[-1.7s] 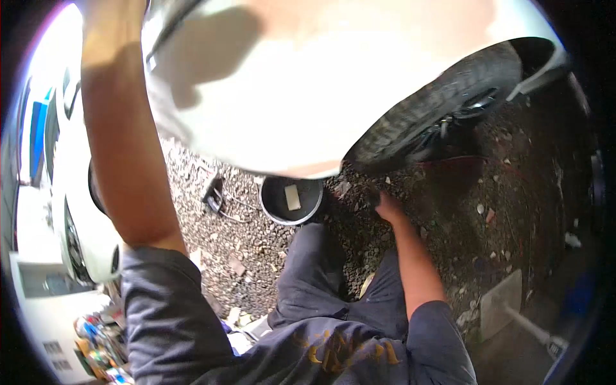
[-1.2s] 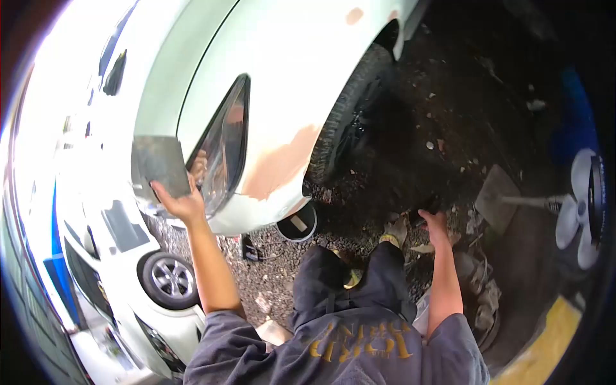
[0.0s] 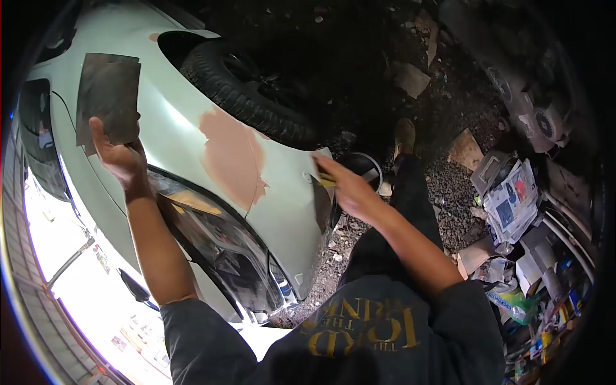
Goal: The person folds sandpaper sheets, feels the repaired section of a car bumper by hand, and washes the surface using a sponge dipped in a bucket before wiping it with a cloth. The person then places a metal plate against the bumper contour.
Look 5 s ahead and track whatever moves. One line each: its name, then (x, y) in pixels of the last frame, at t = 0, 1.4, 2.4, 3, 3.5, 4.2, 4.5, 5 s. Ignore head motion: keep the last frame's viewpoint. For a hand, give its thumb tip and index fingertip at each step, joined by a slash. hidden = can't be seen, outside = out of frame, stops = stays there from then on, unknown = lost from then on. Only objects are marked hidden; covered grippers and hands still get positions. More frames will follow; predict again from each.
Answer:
metal putty spreader plate: (111, 101) (114, 100) (116, 101) (117, 100) (119, 100) (120, 100) (121, 101) (125, 97)
metal putty spreader plate: (107, 99) (110, 98) (112, 98) (113, 97) (116, 97) (117, 97) (117, 97) (121, 94)
yellow sanding sponge with sandpaper: (324, 173) (284, 176) (283, 148) (289, 176) (279, 157) (280, 160) (285, 147) (277, 140)
right hand: (338, 179)/(319, 159) (274, 188)/(286, 169) (273, 152)/(284, 146) (279, 177)/(292, 167) (269, 164)/(281, 152) (273, 163)/(281, 154) (279, 148)/(287, 147) (271, 146)/(280, 144)

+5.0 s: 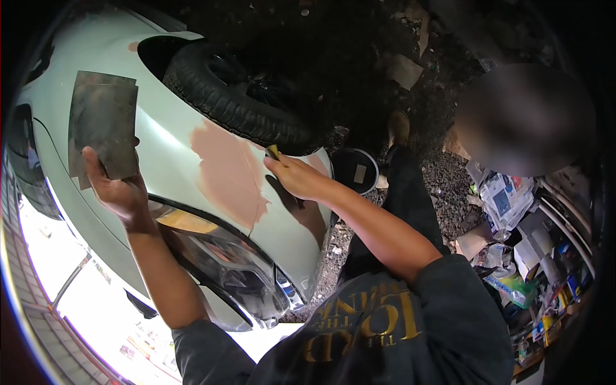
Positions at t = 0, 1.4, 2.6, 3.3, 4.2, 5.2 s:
metal putty spreader plate: (106, 127) (108, 127) (110, 127) (110, 127) (119, 113) (126, 113)
metal putty spreader plate: (102, 124) (104, 124) (106, 124) (107, 124) (119, 122) (122, 117)
yellow sanding sponge with sandpaper: (274, 153) (282, 194) (282, 193) (282, 196) (275, 196) (270, 174)
left hand: (85, 159)/(106, 132) (88, 158)/(107, 132) (89, 155)/(111, 132) (90, 156)/(111, 129) (106, 142)/(126, 121) (101, 146)/(125, 124)
right hand: (270, 161)/(277, 155) (272, 204)/(284, 187) (274, 205)/(286, 183) (275, 207)/(281, 181) (266, 202)/(263, 178) (268, 191)/(269, 163)

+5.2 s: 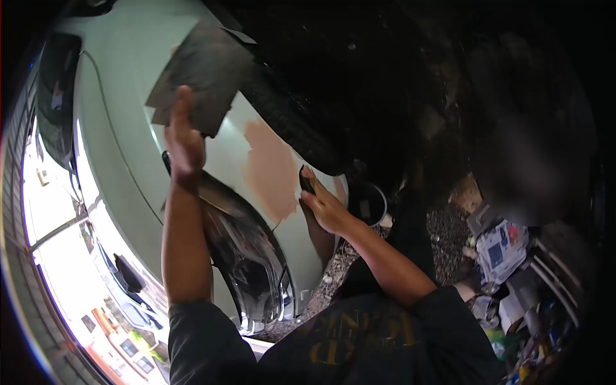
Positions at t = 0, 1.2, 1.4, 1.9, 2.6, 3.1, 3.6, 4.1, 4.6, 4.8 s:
metal putty spreader plate: (206, 79) (198, 78) (204, 75) (236, 339) (330, 363) (317, 367) (306, 369) (90, 210) (112, 142) (110, 139)
metal putty spreader plate: (200, 81) (193, 79) (199, 78) hidden hidden hidden hidden (88, 212) (108, 145) (107, 141)
yellow sanding sponge with sandpaper: (307, 180) (347, 148) (384, 188) hidden hidden hidden hidden hidden hidden hidden
gray and yellow cloth: (127, 272) (127, 272) (127, 272) (127, 272) (127, 272) (123, 274) (46, 153) (397, 188) (317, 208) (313, 187)
left hand: (171, 98)/(199, 89) (170, 97)/(193, 85) (195, 112)/(191, 76) (250, 359)/(257, 336) (333, 371)/(333, 361) (418, 349)/(422, 341) (318, 374)/(307, 375) (84, 235)/(95, 211) (101, 165)/(125, 141) (98, 158)/(119, 134)
right hand: (303, 194)/(306, 171) (341, 152)/(338, 153) (376, 191)/(372, 189) (431, 237)/(437, 226) (128, 325)/(119, 316) (130, 296)/(128, 289) unknown

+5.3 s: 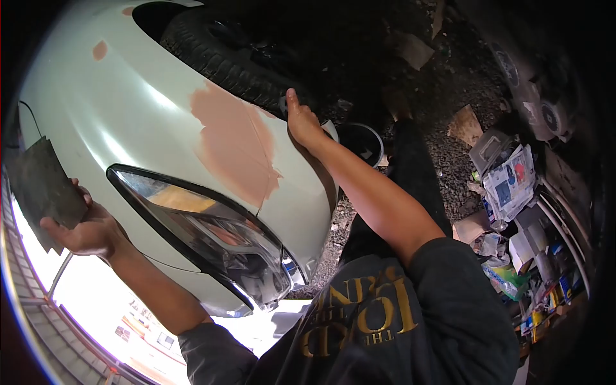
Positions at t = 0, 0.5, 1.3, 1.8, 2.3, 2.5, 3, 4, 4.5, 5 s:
metal putty spreader plate: (48, 191) (48, 190) (45, 183) (46, 183) (49, 190) (53, 190) (53, 184) (48, 182) (50, 174) (44, 207)
metal putty spreader plate: (45, 194) (45, 194) (42, 189) (43, 188) (46, 193) (50, 192) (50, 187) (46, 186) (49, 179) hidden
gray and yellow cloth: (296, 106) (322, 95) (324, 185) (351, 199) (332, 117) (328, 128) (334, 173) (317, 165) (316, 237) (499, 197)
left hand: (43, 219)/(56, 179) (46, 220)/(61, 180) (47, 210)/(61, 175) (49, 215)/(56, 180) (44, 222)/(52, 190) (49, 219)/(59, 185) (49, 213)/(60, 183) (50, 213)/(59, 180) (58, 209)/(55, 183) (67, 226)/(67, 204)
right hand: (290, 92)/(291, 107) (322, 78)/(317, 88) (336, 199)/(332, 183) (360, 197)/(355, 187) (340, 127)/(332, 114) (338, 135)/(327, 122) (358, 180)/(342, 168) (334, 168)/(319, 159) (308, 266)/(298, 254) (514, 191)/(513, 175)

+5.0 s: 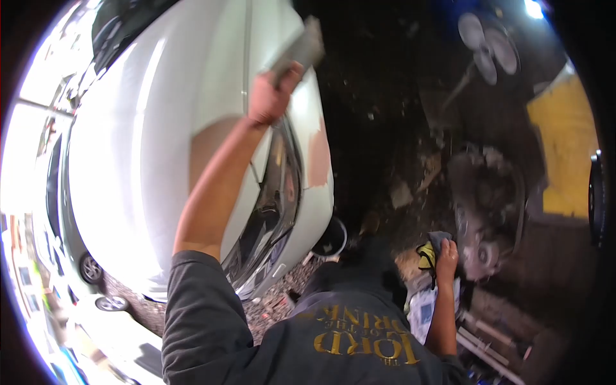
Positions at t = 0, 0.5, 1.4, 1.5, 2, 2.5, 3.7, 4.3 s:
metal putty spreader plate: (300, 52) (280, 303) (372, 229) (399, 219) (417, 236) (389, 239) (337, 208) (334, 207)
metal putty spreader plate: hidden hidden (372, 233) (379, 234) (413, 239) (324, 243) (330, 227) (314, 210)
gray and yellow cloth: (434, 252) (313, 164) (143, 136) stops
left hand: (296, 71)/(298, 69) (295, 314)/(291, 306) (373, 248)/(372, 241) (388, 242)/(385, 234) (395, 249)/(405, 219) (301, 246)/(296, 243) (331, 210)/(327, 191) (329, 201)/(331, 191)
right hand: (445, 241)/(445, 240) (297, 176)/(280, 168) (433, 228)/(435, 223) (437, 214)/(437, 212) (433, 234)/(423, 231) (403, 226)/(393, 227) (346, 192)/(339, 190) (341, 196)/(333, 193)

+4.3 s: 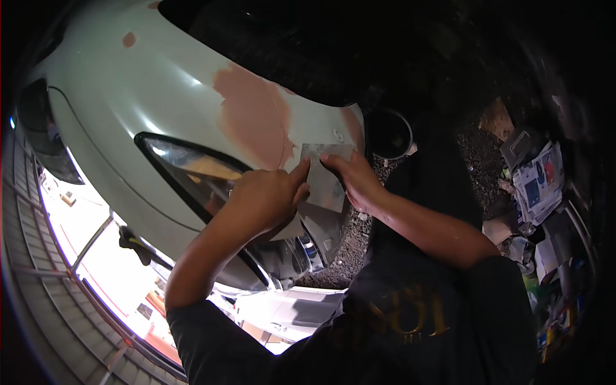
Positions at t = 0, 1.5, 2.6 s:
metal putty spreader plate: (326, 175) (315, 165) (314, 158)
metal putty spreader plate: (287, 221) (297, 195) (301, 185)
left hand: (302, 190)/(302, 163) (292, 177)/(290, 152) (286, 170)/(287, 145)
right hand: (325, 155)/(317, 151) (320, 149)/(315, 151) (321, 139)/(316, 139)

